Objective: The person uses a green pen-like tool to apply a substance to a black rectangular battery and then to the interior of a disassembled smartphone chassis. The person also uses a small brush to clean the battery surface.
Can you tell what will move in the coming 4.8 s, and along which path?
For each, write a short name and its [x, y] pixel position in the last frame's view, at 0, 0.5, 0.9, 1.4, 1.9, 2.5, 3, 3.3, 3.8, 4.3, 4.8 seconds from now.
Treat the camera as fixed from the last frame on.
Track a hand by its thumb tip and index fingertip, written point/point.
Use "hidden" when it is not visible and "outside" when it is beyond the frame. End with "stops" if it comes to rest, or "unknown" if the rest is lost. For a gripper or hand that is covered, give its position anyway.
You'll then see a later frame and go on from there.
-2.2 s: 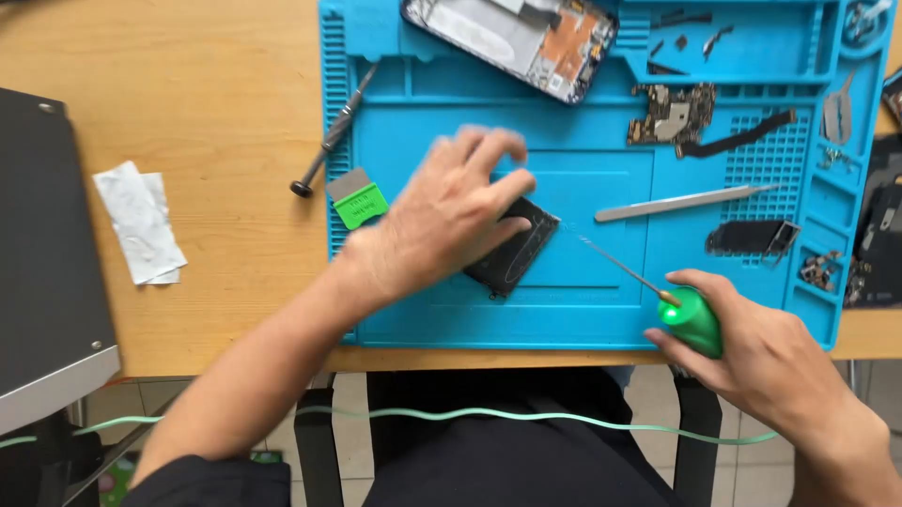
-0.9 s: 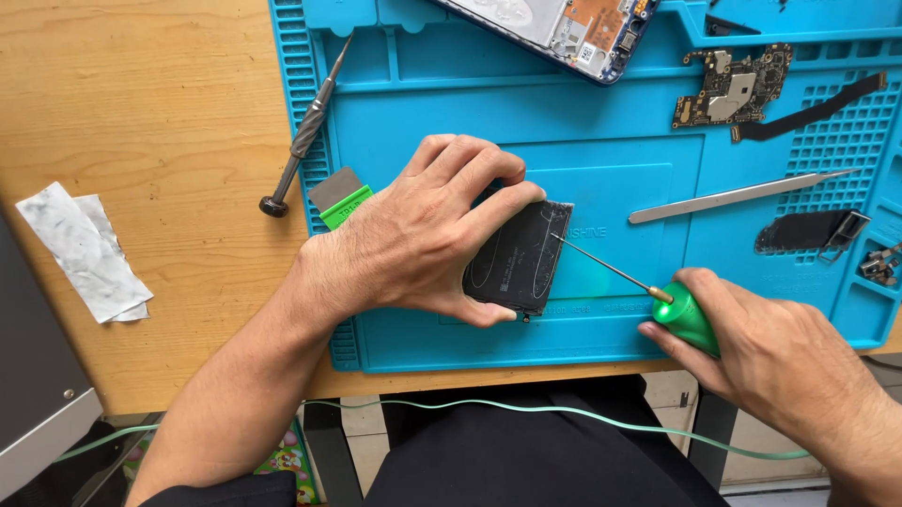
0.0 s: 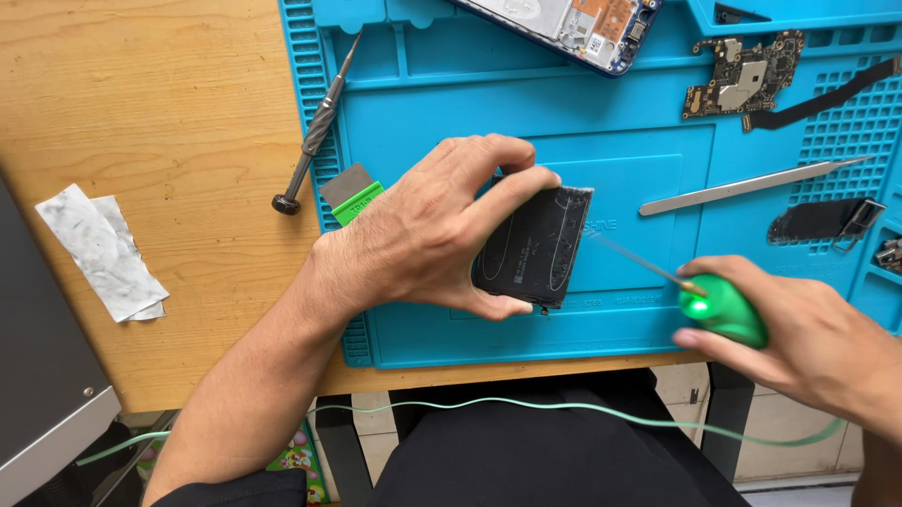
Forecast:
black rectangular phone battery: [531, 242] [528, 237] [525, 241] [523, 231] [525, 232] [526, 232] [528, 231] [527, 230] [525, 225] [520, 217] [520, 217]
green pen-like tool with metal rod: [719, 308] [755, 331] [708, 334] [694, 317] [693, 319] [692, 322] [697, 321] [692, 322] [692, 322] [693, 321] [685, 321]
left hand: [535, 306]/[548, 174] [531, 309]/[539, 174] [531, 310]/[538, 176] [523, 290]/[538, 164] [521, 292]/[541, 169] [523, 289]/[541, 168] [526, 288]/[543, 163] [524, 280]/[542, 164] [526, 271]/[541, 167] [520, 287]/[535, 158] [521, 290]/[537, 158]
right hand: [686, 348]/[684, 277] [723, 399]/[768, 262] [678, 392]/[676, 264] [663, 352]/[673, 289] [661, 352]/[672, 288] [663, 355]/[670, 285] [666, 354]/[672, 284] [662, 354]/[668, 289] [661, 352]/[673, 287] [664, 350]/[685, 299] [659, 349]/[680, 299]

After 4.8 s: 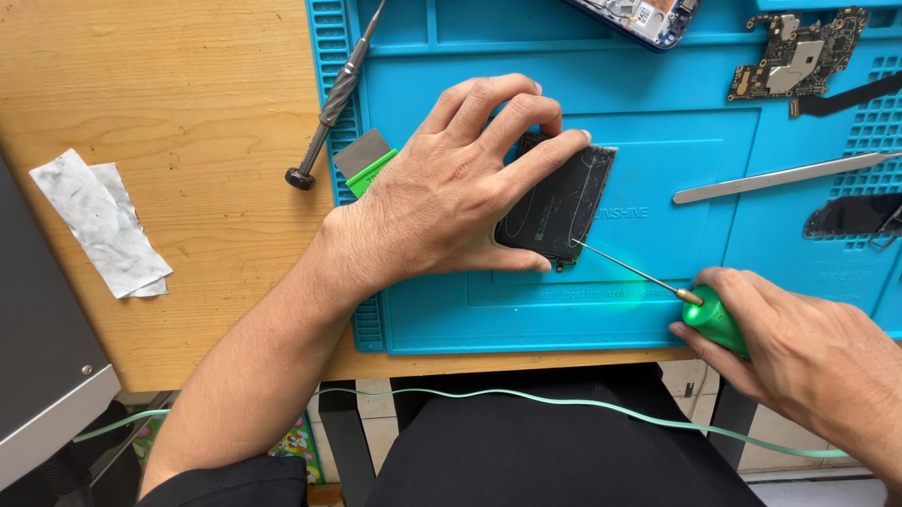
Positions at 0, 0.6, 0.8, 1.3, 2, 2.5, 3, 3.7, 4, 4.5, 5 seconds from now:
green pen-like tool with metal rod: [710, 315] [710, 314] [711, 313] [715, 312] [722, 315] [719, 317] [726, 302] [715, 300] [712, 300] [696, 299] [708, 299]
left hand: [547, 277]/[577, 136] [548, 277]/[579, 136] [548, 278]/[579, 134] [547, 279]/[578, 136] [548, 277]/[579, 136] [549, 279]/[580, 136] [546, 278]/[580, 136] [547, 278]/[581, 136] [548, 278]/[580, 134] [554, 272]/[573, 137] [589, 271]/[560, 139]
right hand: [681, 343]/[706, 292] [677, 342]/[705, 296] [678, 340]/[704, 291] [683, 339]/[709, 287] [687, 338]/[715, 291] [685, 340]/[713, 293] [689, 329]/[720, 277] [681, 327]/[723, 286] [677, 328]/[720, 288] [662, 319]/[716, 286] [671, 327]/[719, 290]

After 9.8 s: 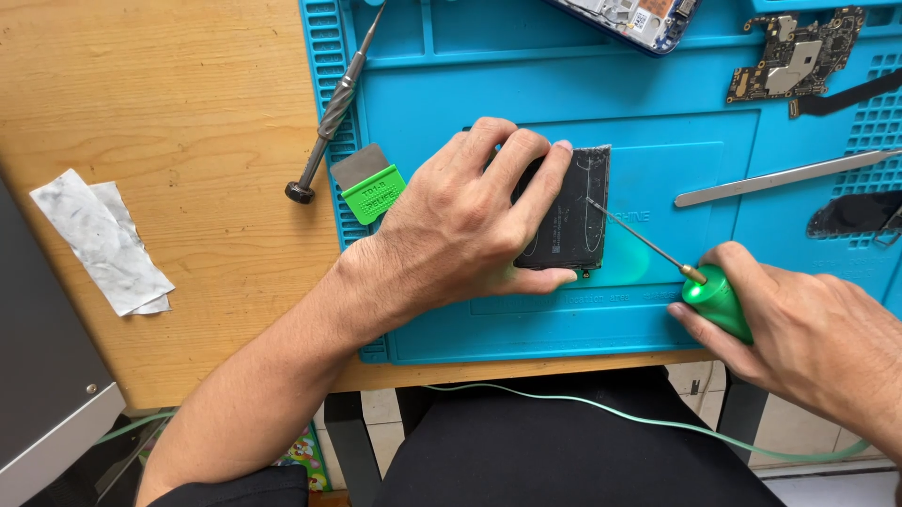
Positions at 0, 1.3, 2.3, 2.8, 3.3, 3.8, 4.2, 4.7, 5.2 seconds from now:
black rectangular phone battery: [557, 207] [559, 209] [556, 208] [559, 210] [569, 219] [565, 217] [605, 224] [594, 67] [559, 66]
green pen-like tool with metal rod: [713, 299] [714, 289] [718, 288] [714, 286] [711, 283] [717, 272] outside [852, 65] [801, 77]
left hand: [573, 279]/[557, 146] [581, 276]/[557, 152] [582, 277]/[557, 152] [577, 276]/[567, 154] [594, 287]/[560, 163] [582, 277]/[572, 159] [592, 247]/[674, 162] [601, 118]/outside [590, 75]/outside
right hand: [679, 325]/[721, 283] [678, 316]/[727, 279] [683, 312]/[731, 277] [676, 310]/[724, 279] [675, 308]/[702, 269] [675, 303]/[704, 260] [797, 121]/outside [769, 117]/[855, 6] [734, 130]/[792, 26]

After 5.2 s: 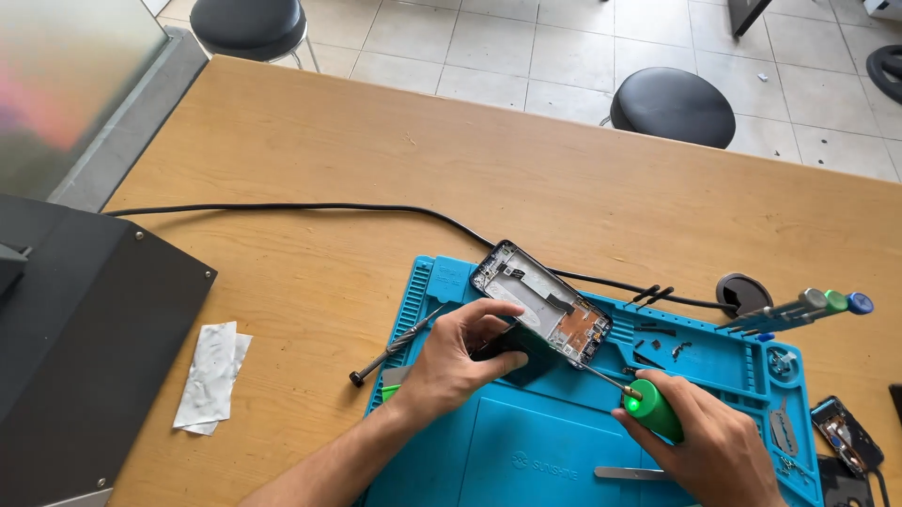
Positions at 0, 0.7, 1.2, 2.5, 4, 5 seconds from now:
black rectangular phone battery: [513, 352] [540, 341] [525, 342] [465, 373] [465, 369] [474, 373]
green pen-like tool with metal rod: [651, 407] [629, 422] [606, 432] outside [579, 500] [576, 501]
left hand: [526, 360]/[527, 313] [535, 335]/[547, 307] [508, 306]/[545, 311] [417, 402]/[437, 339] [429, 399]/[444, 339] [443, 399]/[453, 340]
right hand: [622, 430]/[640, 378] [601, 445]/[618, 387] [591, 449]/[600, 403] outside/[542, 485] outside/[549, 472] outside/[546, 469]

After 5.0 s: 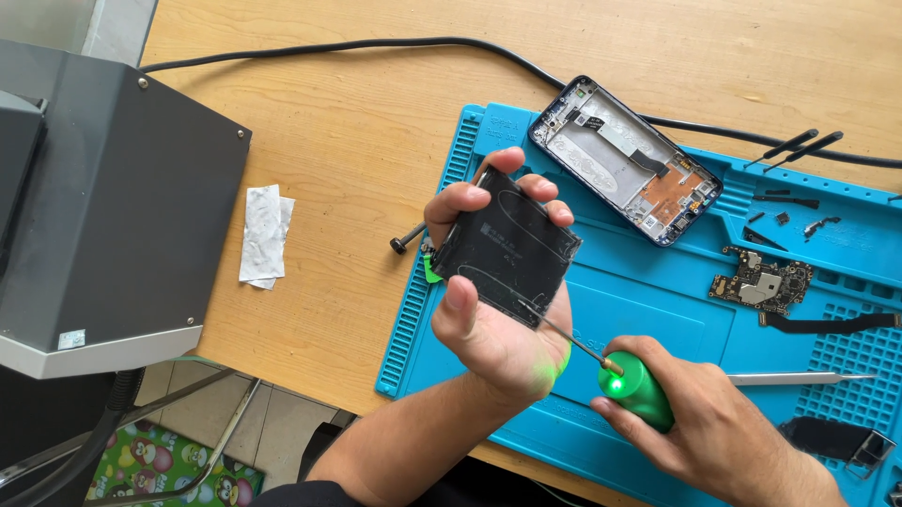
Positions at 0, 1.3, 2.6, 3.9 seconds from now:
black rectangular phone battery: [506, 248] [539, 242] [542, 243] [550, 242]
green pen-like tool with metal rod: [633, 389] [641, 382] [642, 383] [659, 372]
left hand: [460, 279]/[481, 205] [495, 254]/[531, 197] [506, 253]/[537, 200] [513, 237]/[551, 190]
right hand: [598, 418]/[602, 354] [603, 411]/[612, 349] [605, 412]/[613, 347] [621, 400]/[633, 338]

